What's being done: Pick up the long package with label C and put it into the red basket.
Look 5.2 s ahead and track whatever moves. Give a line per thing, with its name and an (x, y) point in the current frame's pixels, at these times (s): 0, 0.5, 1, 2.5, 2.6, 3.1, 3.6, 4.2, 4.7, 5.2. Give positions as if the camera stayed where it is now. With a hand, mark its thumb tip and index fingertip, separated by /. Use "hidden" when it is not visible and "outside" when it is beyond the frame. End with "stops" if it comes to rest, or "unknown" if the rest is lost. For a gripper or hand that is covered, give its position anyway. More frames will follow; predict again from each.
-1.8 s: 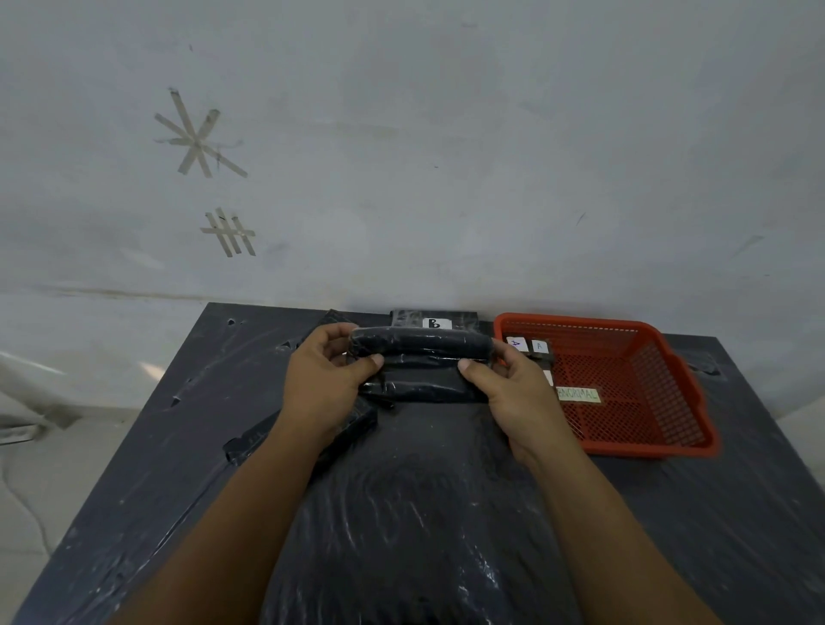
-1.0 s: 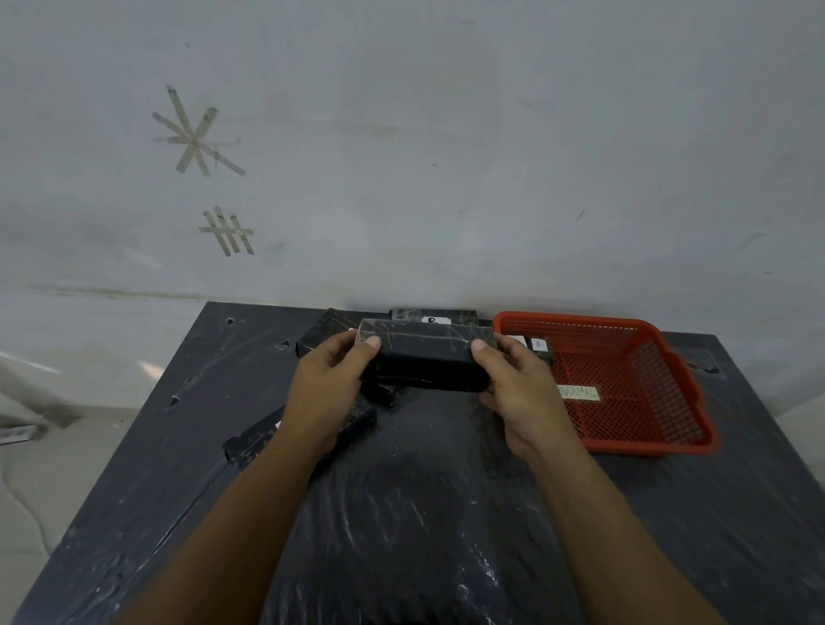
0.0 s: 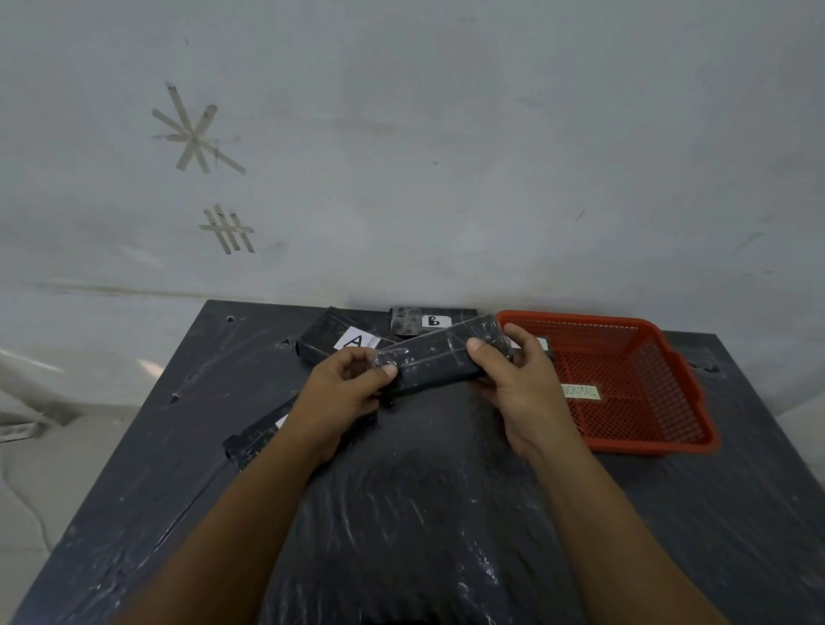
long black package labeled C: (436, 357) (432, 362) (428, 357) (434, 359) (432, 363) (431, 359) (421, 346) (420, 378) (429, 356) (431, 354)
left hand: (392, 370)/(388, 360) (398, 385)/(403, 365) (396, 389)/(396, 375) (415, 341)/(412, 331) (415, 342)/(412, 336) (413, 341)/(412, 356) (378, 310)/(389, 329) (401, 375)/(396, 338) (410, 344)/(408, 330) (410, 365)/(418, 342)
right hand: (463, 340)/(493, 323) (436, 363)/(473, 312) (444, 344)/(454, 329) (456, 349)/(448, 337) (454, 351)/(448, 341) (444, 351)/(452, 324) (442, 365)/(446, 334) (444, 359)/(458, 320) (444, 370)/(459, 323) (451, 366)/(449, 337)

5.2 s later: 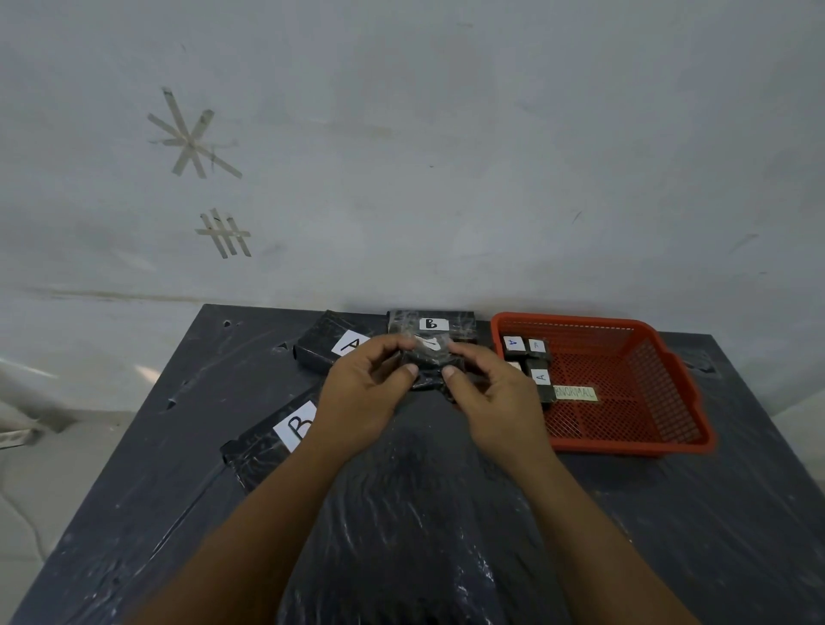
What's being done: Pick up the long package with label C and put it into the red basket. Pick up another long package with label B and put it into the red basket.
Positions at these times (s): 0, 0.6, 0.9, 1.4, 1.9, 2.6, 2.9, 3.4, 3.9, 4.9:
long black package labeled C: (429, 358) (432, 331) (439, 333) (460, 362) (464, 375) (597, 365) (589, 374) (574, 368) stops
left hand: (408, 369)/(415, 346) (403, 354)/(403, 354) (405, 381)/(399, 360) (445, 443)/(432, 372) (425, 363)/(413, 339) (479, 440)/(471, 402) (487, 452)/(471, 403) (489, 456)/(471, 405) (409, 440)/(406, 431) (289, 492)/(248, 432)
right hand: (449, 369)/(447, 341) (433, 378)/(444, 342) (456, 353)/(481, 327) (442, 372)/(482, 338) (460, 404)/(494, 346) (587, 363)/(608, 353) (582, 373)/(600, 369) (560, 363)/(576, 361) (490, 374)/(494, 372) (377, 431)/(386, 418)

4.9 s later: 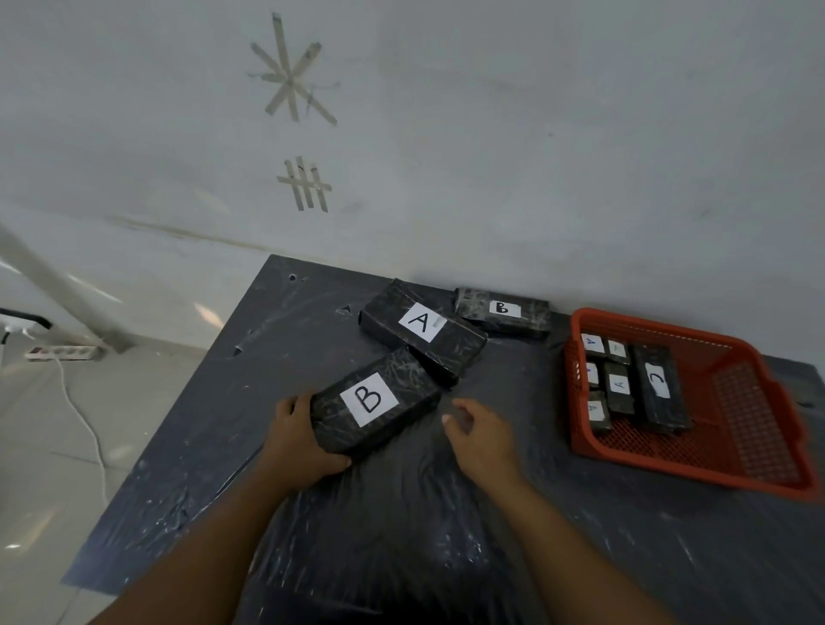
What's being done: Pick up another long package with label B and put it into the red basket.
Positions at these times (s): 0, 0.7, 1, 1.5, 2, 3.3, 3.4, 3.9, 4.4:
large long black package labeled B: (367, 406) (474, 328) (490, 328) (502, 334) (503, 349) (509, 353) (513, 358) (506, 364) (496, 367)
left hand: (351, 460)/(313, 392) (437, 354)/(369, 269) (438, 330)/(437, 327) (448, 334)/(445, 326) (449, 350)/(445, 317) (452, 322)/(452, 324) (449, 313)/(451, 324) (440, 332)/(432, 313) (442, 350)/(427, 345)
right hand: (446, 414)/(453, 401) (545, 349)/(541, 344) (571, 354)/(565, 344) (576, 363)/(572, 353) (609, 338)/(579, 344) (585, 363)/(584, 350) (584, 367)/(591, 342) (590, 356)/(585, 353) (575, 384)/(590, 351)

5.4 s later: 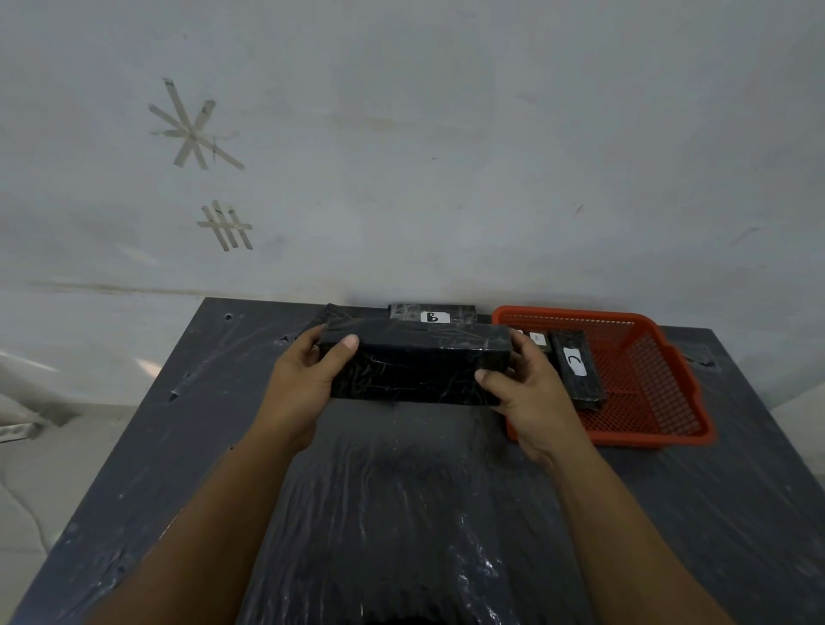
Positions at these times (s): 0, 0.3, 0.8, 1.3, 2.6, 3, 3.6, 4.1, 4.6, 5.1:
large long black package labeled B: (416, 363) (420, 368) (422, 360) (419, 356) (421, 409) (422, 384) (430, 357) (441, 358) stops
left hand: (346, 330)/(335, 313) (356, 341)/(337, 318) (352, 358)/(353, 348) (346, 349)/(341, 333) (399, 375)/(401, 319) (390, 381)/(391, 333) (397, 386)/(399, 330) (418, 362)/(411, 327) (400, 365)/(394, 351) (406, 367)/(398, 351)
right hand: (474, 374)/(492, 327) (477, 353)/(486, 327) (478, 356)/(492, 314) (483, 360)/(489, 328) (452, 394)/(469, 333) (446, 376)/(459, 334) (460, 354)/(464, 322) (460, 359)/(465, 339) (460, 340)/(462, 332) (453, 381)/(443, 378)

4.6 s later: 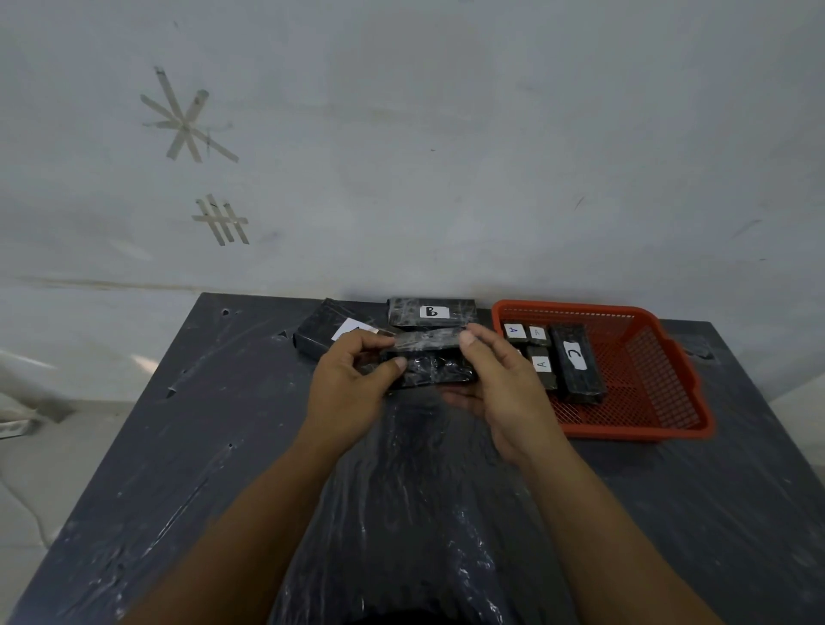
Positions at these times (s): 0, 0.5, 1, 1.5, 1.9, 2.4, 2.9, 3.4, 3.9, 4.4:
large long black package labeled B: (429, 358) (436, 357) (418, 363) (429, 373) (426, 358) (425, 358) (426, 356) (421, 369) (470, 383) (608, 380)
left hand: (400, 361)/(394, 346) (405, 363)/(398, 346) (382, 331)/(389, 331) (396, 375)/(394, 332) (394, 331)/(392, 322) (407, 348)/(401, 334) (401, 328)/(400, 328) (398, 367)/(395, 355) (437, 356)/(454, 368) (504, 392)/(498, 372)
right hand: (460, 335)/(461, 326) (453, 376)/(443, 374) (445, 413)/(438, 378) (443, 344)/(455, 308) (442, 366)/(453, 318) (443, 347)/(444, 326) (445, 369)/(447, 348) (450, 384)/(448, 354) (452, 397)/(485, 371) (594, 390)/(624, 376)

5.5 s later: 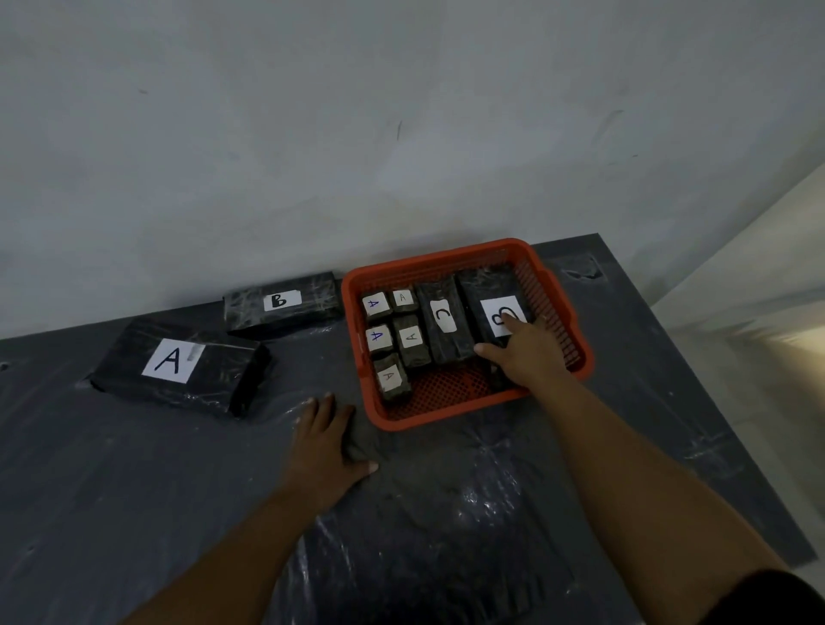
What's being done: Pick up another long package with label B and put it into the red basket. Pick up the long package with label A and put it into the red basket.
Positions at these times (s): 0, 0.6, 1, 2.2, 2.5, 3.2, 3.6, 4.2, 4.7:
long black package labeled A: (178, 367) (178, 367) (179, 367) (158, 386) (170, 389) (175, 380) (173, 380) (168, 383) (189, 385)
left hand: (378, 460)/(348, 399) (235, 485)/(231, 471) (182, 486)/(152, 460) (40, 426)/(70, 422) (11, 442)/(45, 427) (3, 432)/(36, 404) outside/(8, 400) outside (25, 432)/(33, 402)
right hand: (470, 344)/(509, 315) (300, 368)/(308, 348) (178, 401)/(209, 334) (142, 452)/(226, 301) (222, 383)/(226, 359) (206, 392)/(241, 333) (218, 401)/(234, 324) (209, 370)/(253, 325) (217, 381)/(264, 323)

